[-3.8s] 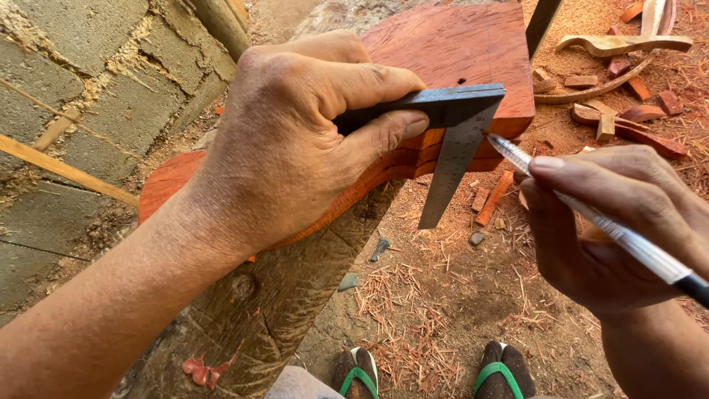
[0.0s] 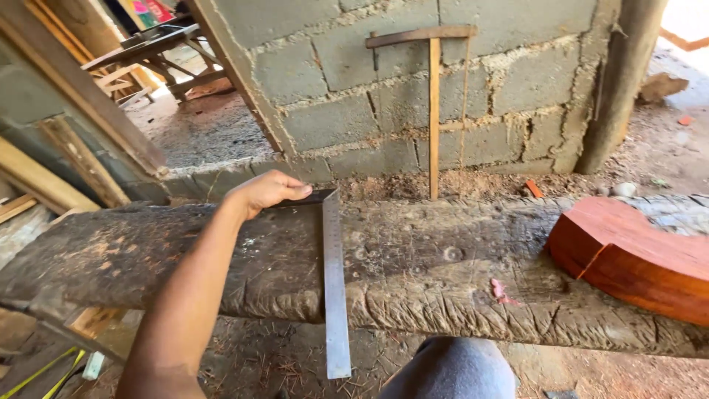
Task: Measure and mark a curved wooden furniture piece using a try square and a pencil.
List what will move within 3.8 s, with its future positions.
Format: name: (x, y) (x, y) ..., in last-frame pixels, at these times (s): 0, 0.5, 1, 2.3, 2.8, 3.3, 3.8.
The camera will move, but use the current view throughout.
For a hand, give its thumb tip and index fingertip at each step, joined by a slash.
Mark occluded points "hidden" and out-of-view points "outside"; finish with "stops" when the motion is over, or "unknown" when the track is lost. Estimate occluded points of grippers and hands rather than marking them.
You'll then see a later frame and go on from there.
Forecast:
curved reddish wooden furniture piece: (648, 260) outside (675, 284) outside (696, 302) outside (674, 308)
metal try square with black handle: (331, 238) (313, 235) hidden hidden hidden hidden (292, 250)
left hand: (312, 190)/(314, 190) (303, 208)/(300, 210) (378, 215)/(373, 200) (541, 244)/(528, 211) (562, 214)/(535, 184) (564, 199)/(550, 180) outside

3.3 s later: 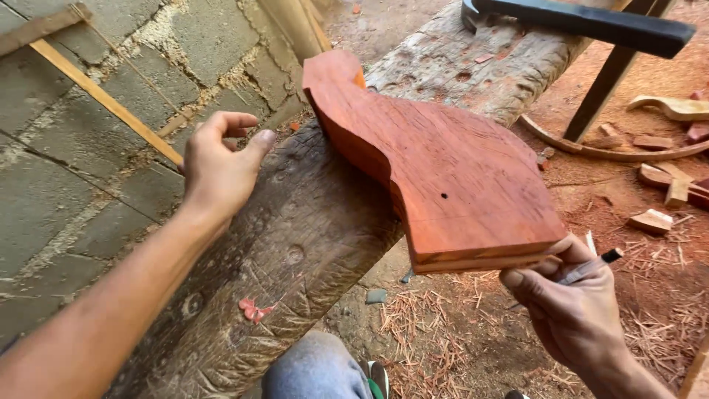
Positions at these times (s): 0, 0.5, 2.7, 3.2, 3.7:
curved reddish wooden furniture piece: (427, 166) (407, 173) hidden hidden (427, 147)
white pen with black end: (578, 273) (547, 298) hidden hidden hidden
left hand: (274, 141)/(255, 130) (354, 394)/(373, 338) unknown
right hand: (524, 269)/(530, 248) (488, 290)/(497, 264) unknown

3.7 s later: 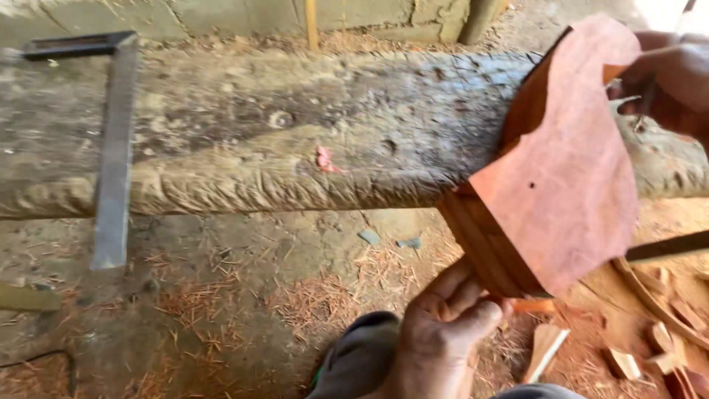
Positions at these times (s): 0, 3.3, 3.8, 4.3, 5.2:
curved reddish wooden furniture piece: (559, 166) (540, 184) stops
metal try square with black handle: (120, 105) (563, 355) (551, 338) (532, 271) (507, 188)
white pen with black end: hidden hidden (591, 382) (313, 267) (299, 231)
left hand: (496, 309)/(499, 253) (458, 392)/(483, 378) outside (273, 241)/(277, 239) (312, 241)/(318, 219)

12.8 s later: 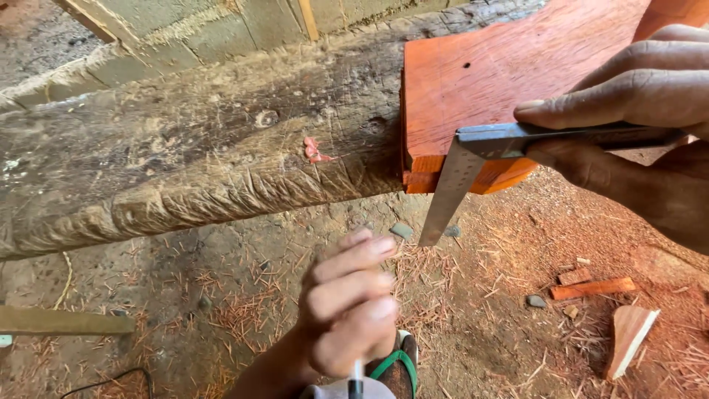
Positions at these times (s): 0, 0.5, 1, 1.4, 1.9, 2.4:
white pen with black end: (357, 371) (388, 216) (384, 213) (385, 212) (393, 214) (384, 215)
left hand: (412, 296)/(393, 286) (433, 213)/(385, 150) (429, 212)/(382, 150) (430, 213)/(382, 145) (427, 211)/(387, 156) (435, 215)/(386, 150)

